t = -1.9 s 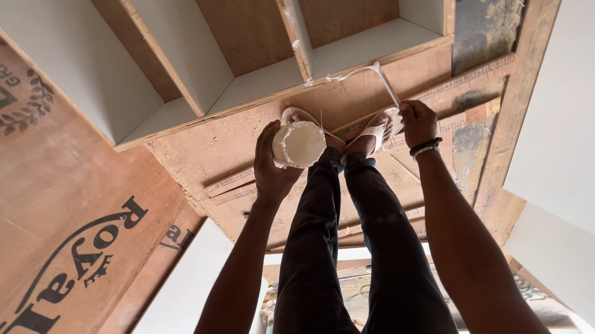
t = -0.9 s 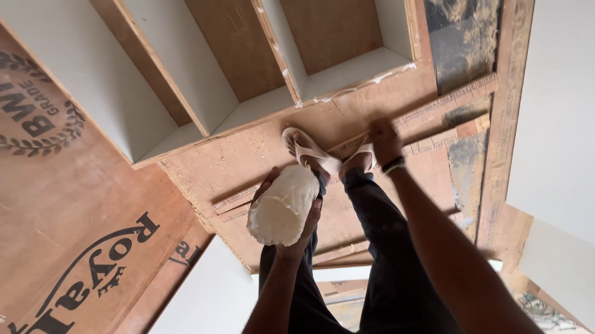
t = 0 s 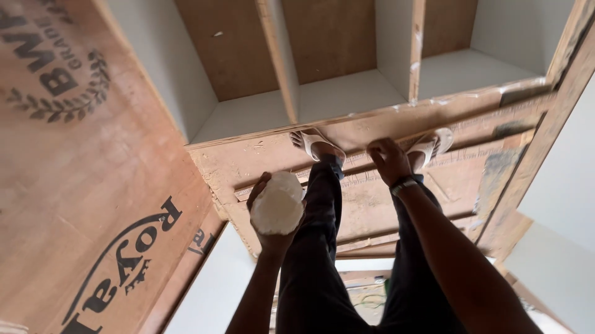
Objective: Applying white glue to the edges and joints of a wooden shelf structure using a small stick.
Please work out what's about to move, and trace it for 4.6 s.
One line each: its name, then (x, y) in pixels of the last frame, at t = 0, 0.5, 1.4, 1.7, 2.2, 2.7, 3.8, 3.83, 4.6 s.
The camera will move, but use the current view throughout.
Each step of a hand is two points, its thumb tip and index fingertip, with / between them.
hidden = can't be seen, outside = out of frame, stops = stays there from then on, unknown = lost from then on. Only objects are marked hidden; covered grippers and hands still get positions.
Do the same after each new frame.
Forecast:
plastic cup of white glue: (277, 205) (311, 165) (337, 154) (300, 147) (245, 130) (293, 118) (216, 149) (212, 152) (148, 161)
small flat glue stick: (356, 151) (337, 168) (396, 169) (347, 157) (280, 156) (362, 147) (291, 149) (289, 149) (241, 158)
left hand: (305, 204)/(266, 182) (311, 177)/(283, 146) (350, 164)/(310, 130) (321, 157)/(279, 116) (249, 146)/(222, 94) (297, 136)/(291, 88) (232, 164)/(212, 126) (228, 165)/(208, 127) (172, 172)/(134, 138)
right hand: (370, 150)/(370, 148) (370, 175)/(361, 165) (424, 180)/(416, 167) (371, 174)/(366, 161) (299, 182)/(290, 171) (357, 164)/(360, 160) (295, 162)/(299, 158) (293, 163)/(296, 159) (245, 169)/(250, 167)

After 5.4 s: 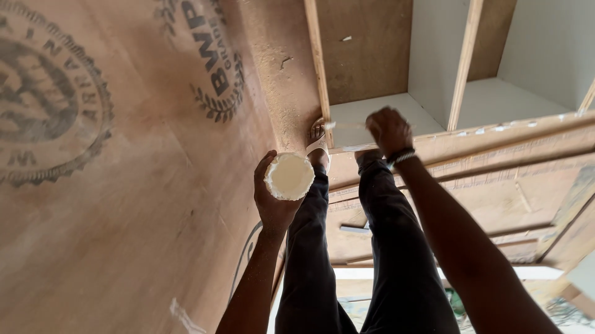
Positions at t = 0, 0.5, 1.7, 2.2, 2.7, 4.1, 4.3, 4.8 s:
plastic cup of white glue: (289, 176) (296, 182) (399, 87) (484, 135) (449, 110) (408, 171) (398, 185) (335, 203)
small flat glue stick: (348, 125) (348, 85) (537, 131) (512, 136) (443, 138) (421, 151) (389, 153) (363, 156)
left hand: (309, 181)/(272, 158) (318, 180)/(273, 164) (405, 117)/(414, 58) (475, 161)/(501, 109) (438, 140)/(466, 89) (414, 189)/(416, 153) (408, 200)/(405, 161) (355, 215)/(338, 181)
right hand: (369, 126)/(371, 123) (363, 95)/(370, 87) (511, 151)/(518, 144) (501, 161)/(509, 150) (435, 156)/(441, 150) (413, 171)/(418, 163) (387, 175)/(390, 165) (351, 186)/(351, 177)

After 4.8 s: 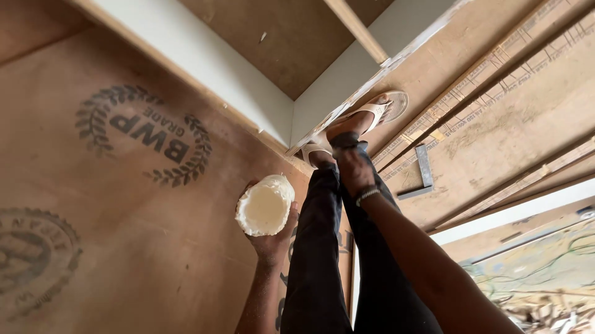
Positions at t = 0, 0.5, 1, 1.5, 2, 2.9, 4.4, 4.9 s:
plastic cup of white glue: (265, 207) (258, 224) (247, 234) (309, 124) outside hidden hidden hidden
small flat glue stick: (332, 126) (313, 142) (309, 162) (492, 39) outside hidden hidden hidden
left hand: (296, 207)/(258, 185) (286, 221)/(245, 207) (276, 233)/(232, 219) (331, 134)/(265, 101) unknown
right hand: (342, 161)/(337, 152) (331, 162)/(329, 154) (332, 171)/(326, 164) (556, 17)/outside unknown

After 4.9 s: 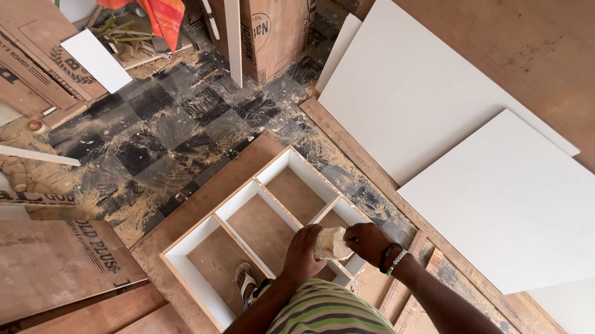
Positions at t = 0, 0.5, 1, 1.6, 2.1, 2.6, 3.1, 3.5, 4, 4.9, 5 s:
plastic cup of white glue: (332, 243) (329, 244) (326, 238) (316, 228) (310, 209) (310, 209) (300, 220) (275, 237) (275, 235) stops
small flat glue stick: (349, 240) (351, 243) (350, 242) (345, 229) (335, 211) (340, 211) (351, 202) (326, 172) (310, 170) (300, 160) (296, 161)
left hand: (324, 256)/(321, 226) (321, 258)/(317, 226) (318, 254)/(311, 221) (315, 244)/(302, 214) (310, 225)/(295, 196) (310, 226)/(296, 198) (305, 235)/(285, 211) (268, 244)/(250, 228) (283, 247)/(268, 239) (283, 236)/(267, 225) (283, 236)/(267, 225)
right hand: (350, 242)/(350, 241) (348, 247)/(348, 245) (368, 247)/(366, 245) (366, 243)/(359, 238) (351, 234)/(344, 227) (358, 228)/(346, 223) (365, 224)/(356, 214) (330, 189)/(324, 190) (313, 183)/(309, 182) (301, 172)/(302, 167) (301, 172)/(300, 167)

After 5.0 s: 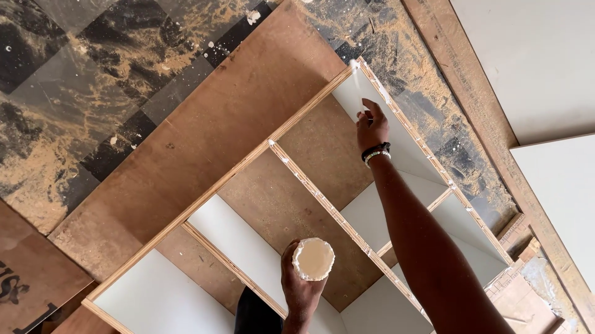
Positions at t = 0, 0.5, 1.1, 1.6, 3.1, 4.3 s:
small flat glue stick: (358, 87) (366, 88) (345, 110) (354, 103) (363, 85) (310, 140)
right hand: (365, 115)/(364, 102) (364, 119)/(367, 107) (355, 133)/(354, 119) (362, 126)/(361, 114) (368, 116)/(367, 106) (335, 154)/(329, 149)

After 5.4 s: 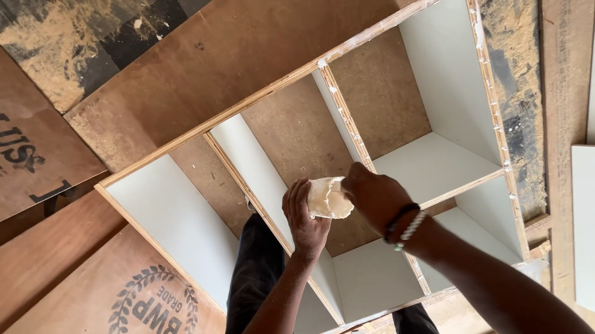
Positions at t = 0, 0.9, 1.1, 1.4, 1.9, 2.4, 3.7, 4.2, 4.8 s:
plastic cup of white glue: (329, 198) (290, 185) (285, 186) (280, 191) (279, 194) (277, 194) (252, 192) (222, 210) (351, 305)
small flat glue stick: (340, 190) (353, 141) (337, 89) (323, 88) (286, 122) (287, 99) (284, 109) (279, 147) (368, 303)
left hand: (333, 203)/(310, 182) (308, 190)/(269, 171) (302, 192)/(264, 172) (298, 196)/(257, 177) (298, 199)/(257, 181) (296, 199)/(255, 180) (272, 196)/(228, 181) (241, 211)/(198, 201) (345, 298)/(325, 291)
right hand: (353, 192)/(355, 189) (356, 166)/(341, 168) (335, 122)/(325, 119) (323, 118)/(317, 116) (301, 140)/(302, 137) (305, 124)/(300, 124) (294, 141)/(287, 140) (294, 169)/(294, 157) (372, 304)/(377, 299)

